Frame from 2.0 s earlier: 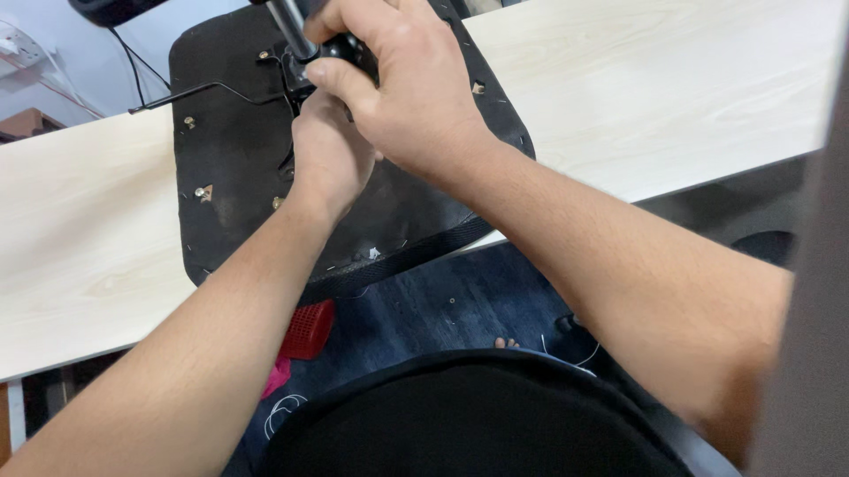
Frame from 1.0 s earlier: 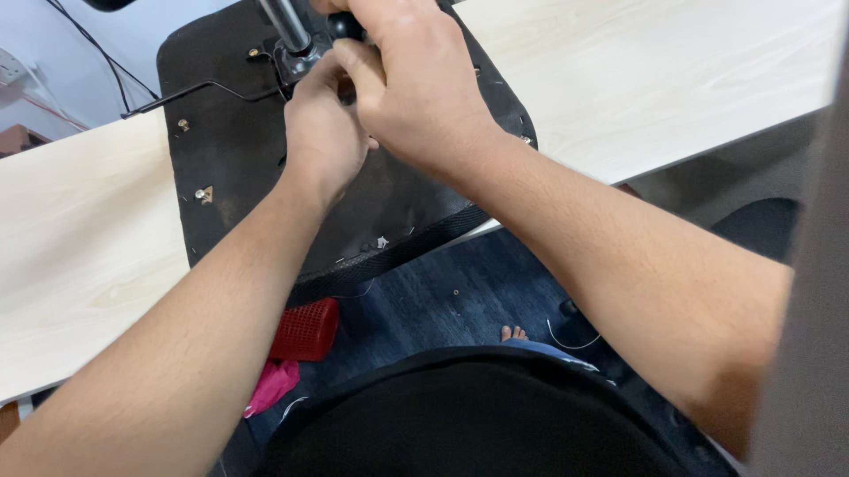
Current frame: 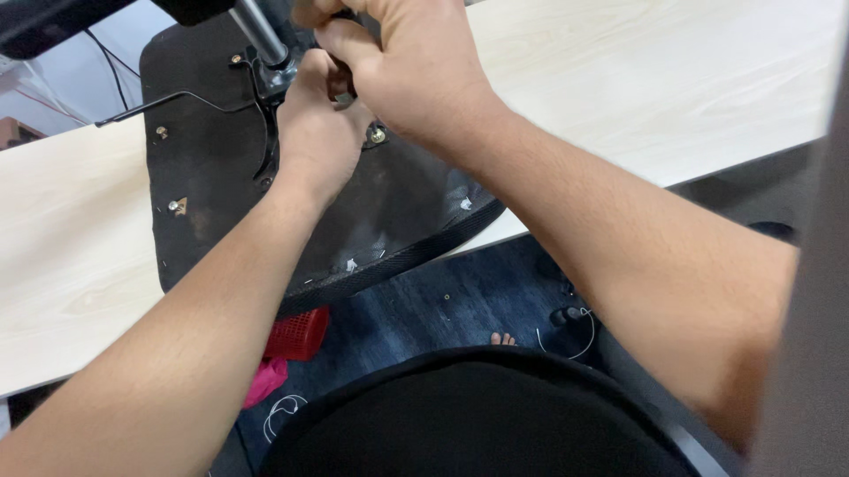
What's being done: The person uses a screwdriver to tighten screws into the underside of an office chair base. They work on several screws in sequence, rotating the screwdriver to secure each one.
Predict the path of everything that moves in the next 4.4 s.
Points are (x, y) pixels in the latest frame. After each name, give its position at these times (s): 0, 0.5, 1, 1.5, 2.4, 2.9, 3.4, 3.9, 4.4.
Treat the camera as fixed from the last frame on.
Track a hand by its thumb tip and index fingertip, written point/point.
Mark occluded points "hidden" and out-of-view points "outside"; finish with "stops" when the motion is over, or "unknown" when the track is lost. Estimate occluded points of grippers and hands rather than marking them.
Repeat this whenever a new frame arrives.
left hand: (372, 94)/(351, 79) (369, 88)/(350, 82) (367, 86)/(351, 74) (366, 102)/(352, 94) (370, 85)/(348, 71) (366, 84)/(348, 63) (364, 84)/(353, 64) (353, 95)/(347, 69) (354, 104)/(343, 86)
right hand: (323, 29)/(311, 17) (321, 16)/(319, 17) (317, 21)/(326, 23) (325, 38)/(339, 40) (317, 23)/(324, 28) (317, 13)/(326, 18) (322, 17)/(331, 23) (324, 22)/(337, 19) (311, 23)/(321, 21)

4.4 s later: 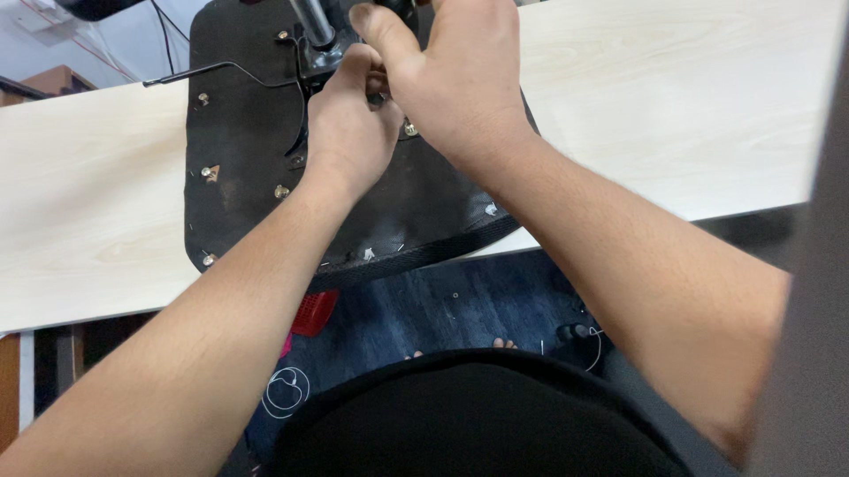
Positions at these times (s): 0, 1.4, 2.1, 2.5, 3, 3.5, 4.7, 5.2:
black-handled screwdriver: (385, 60) (377, 46) (378, 65) (382, 63) (386, 60) (387, 52) (381, 62) (394, 83)
left hand: (396, 98)/(387, 79) (396, 82)/(389, 56) (403, 87)/(391, 59) (396, 78)/(391, 54) (403, 78)/(399, 62) (409, 72)/(400, 53) (407, 87)/(396, 80) (420, 91)/(409, 71)
right hand: (366, 15)/(376, 14) outside/(388, 38) (357, 24)/(362, 26) (377, 9)/(379, 21) (382, 7)/(390, 16) (388, 7)/(385, 19) (364, 41)/(351, 23) (376, 59)/(365, 53)

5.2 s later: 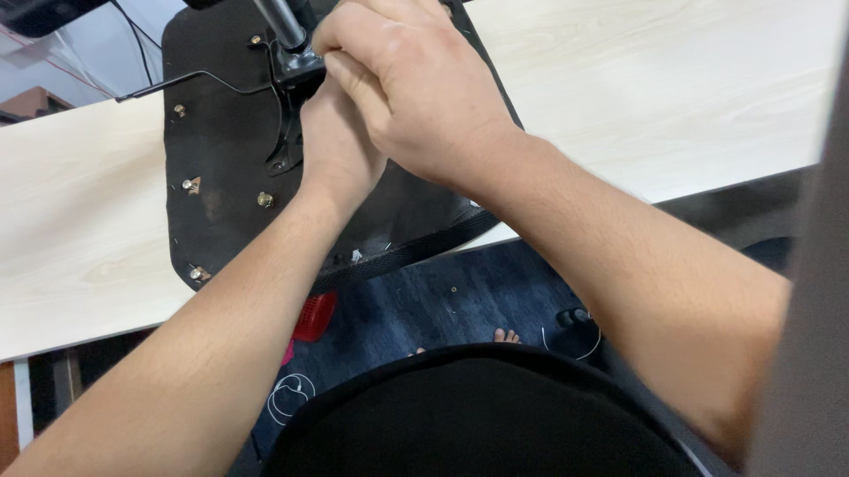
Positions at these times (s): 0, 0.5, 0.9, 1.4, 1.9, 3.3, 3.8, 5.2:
black-handled screwdriver: (367, 86) (380, 104) (451, 57) (431, 74) (409, 66) (378, 59) (382, 57) (385, 62)
left hand: (395, 92)/(383, 73) (395, 105)/(386, 98) (372, 140)/(366, 105) (388, 136)/(390, 126) (386, 142)/(390, 123) (388, 167)/(384, 123) (391, 172)/(381, 117) (393, 156)/(390, 121)
right hand: (343, 63)/(331, 57) (396, 103)/(376, 83) (487, 2)/(493, 64) (444, 2)/(456, 18) (384, 28)/(406, 14) (342, 14)/outside (369, 9)/(387, 4) (368, 19)/outside

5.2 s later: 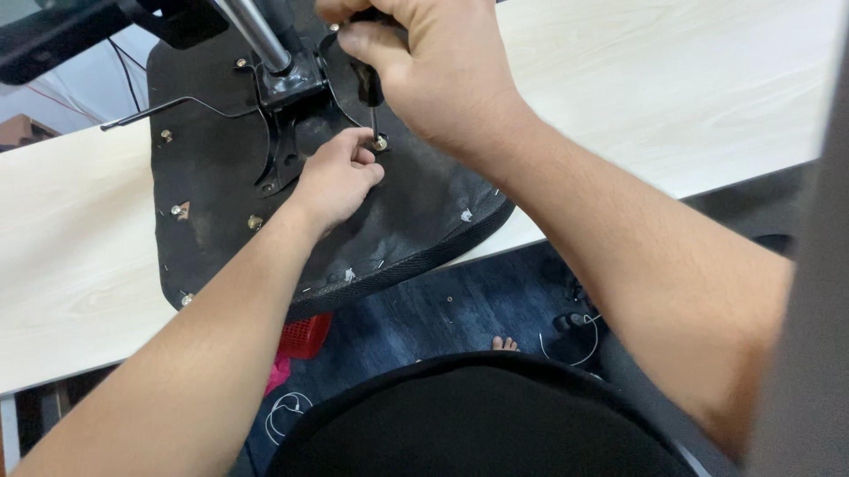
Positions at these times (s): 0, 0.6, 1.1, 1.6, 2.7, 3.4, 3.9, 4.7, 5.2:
black-handled screwdriver: (369, 80) (360, 80) (370, 70) (361, 75) (341, 75) (339, 81) (340, 78) (330, 96) (362, 75)
left hand: (382, 168)/(377, 133) (382, 109)/(363, 113) (388, 88)/(376, 77) (385, 94)/(363, 84) (373, 95)/(353, 87) (372, 97)/(350, 83) (369, 99)/(344, 73) (378, 111)/(356, 109) (419, 207)/(399, 200)
right hand: (350, 38)/(333, 17) (342, 39)/outside (378, 25)/(357, 3) (352, 33)/(333, 4) (325, 41)/(329, 23) (315, 51)/(329, 52) (324, 56)/(320, 47) (345, 111)/(363, 24) (342, 106)/(336, 45)

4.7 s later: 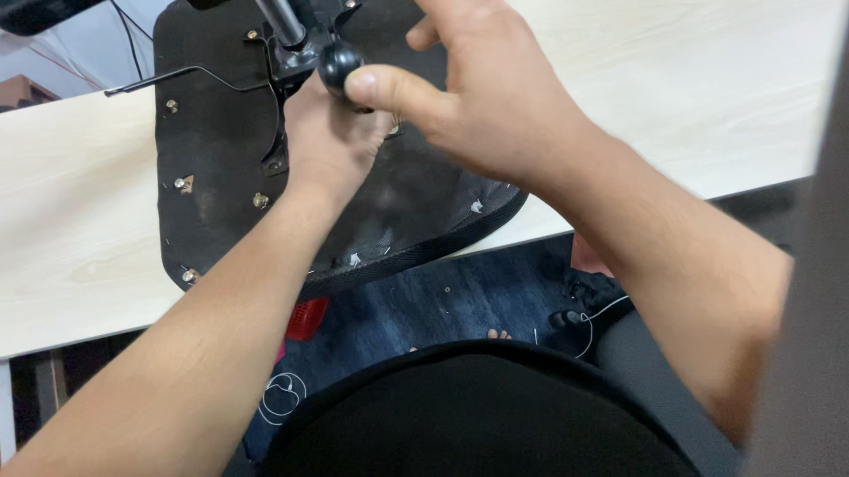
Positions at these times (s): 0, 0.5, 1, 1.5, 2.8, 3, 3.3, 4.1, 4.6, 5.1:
black-handled screwdriver: (349, 80) (385, 59) hidden hidden hidden hidden hidden hidden hidden hidden
left hand: (394, 99)/(372, 95) (431, 197)/(410, 189) (542, 206)/(519, 62) (539, 180)/(517, 58) (524, 222)/(512, 100) (515, 221)/(501, 104) (482, 187)/(464, 62) (376, 171)/(308, 9) (455, 177)/(482, 86) (457, 180)/(497, 106)
right hand: (366, 93)/(389, 8) (363, 89)/(362, 26) (408, 72)/(408, 29) (441, 80)/(441, 41) (458, 97)/(449, 58) (464, 81)/(454, 41) (478, 61)/(463, 18) (560, 56)/(533, 1) (717, 177)/(664, 116) (798, 245)/(713, 176)

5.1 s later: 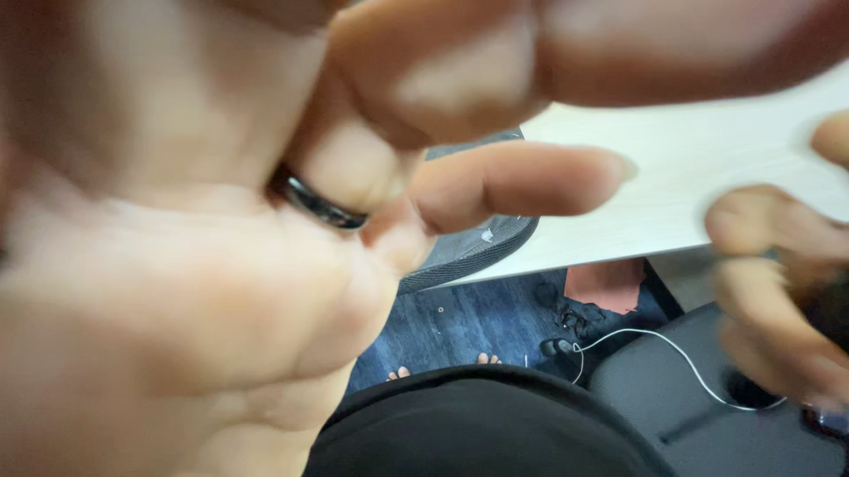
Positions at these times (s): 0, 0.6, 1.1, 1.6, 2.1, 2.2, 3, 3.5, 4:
black-handled screwdriver: hidden (488, 97) (420, 118) (422, 93) (407, 103) (403, 103) (391, 99) (395, 99) (397, 95)
left hand: (416, 183)/(454, 128) (394, 186)/(391, 135) (392, 215)/(382, 157) (387, 201)/(387, 157) (381, 210)/(385, 165) stops
right hand: (681, 250)/(621, 195) (491, 43)/(501, 55) (401, 92)/(422, 52) (415, 66)/(434, 53) (392, 78)/(415, 43) (394, 81)/(412, 49) (392, 55)/(396, 58) (387, 55)/(385, 43) (402, 43)/(408, 55)

